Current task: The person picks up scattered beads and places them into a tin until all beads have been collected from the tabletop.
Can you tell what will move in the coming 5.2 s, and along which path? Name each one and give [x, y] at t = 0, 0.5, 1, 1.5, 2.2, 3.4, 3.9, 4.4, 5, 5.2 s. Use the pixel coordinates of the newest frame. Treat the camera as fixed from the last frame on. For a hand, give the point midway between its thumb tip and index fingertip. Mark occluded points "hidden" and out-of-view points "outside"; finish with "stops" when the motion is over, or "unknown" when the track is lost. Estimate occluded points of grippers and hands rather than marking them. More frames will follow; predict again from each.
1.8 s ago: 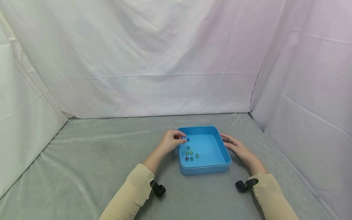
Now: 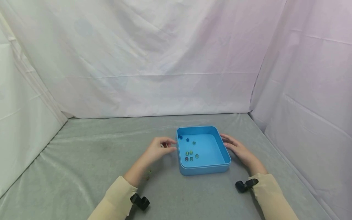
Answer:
greenish glass bead: [150, 172] [150, 172] [150, 172] [150, 172] [150, 172] [150, 171] [150, 171] [152, 169] [153, 166] [154, 161]
left hand: [176, 147] [169, 150] [164, 156] [159, 159] [153, 165] [152, 174] [152, 174] [152, 172] [153, 169] [154, 163]

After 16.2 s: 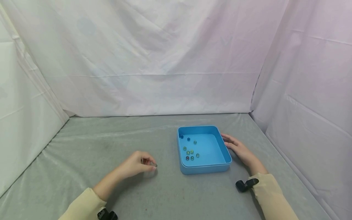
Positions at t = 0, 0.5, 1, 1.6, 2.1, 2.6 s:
brownish glass bead: [156, 166] [159, 161] [164, 155] [173, 146] [178, 143] hidden
left hand: [156, 169] [159, 164] [164, 158] [174, 149] [179, 145] unknown

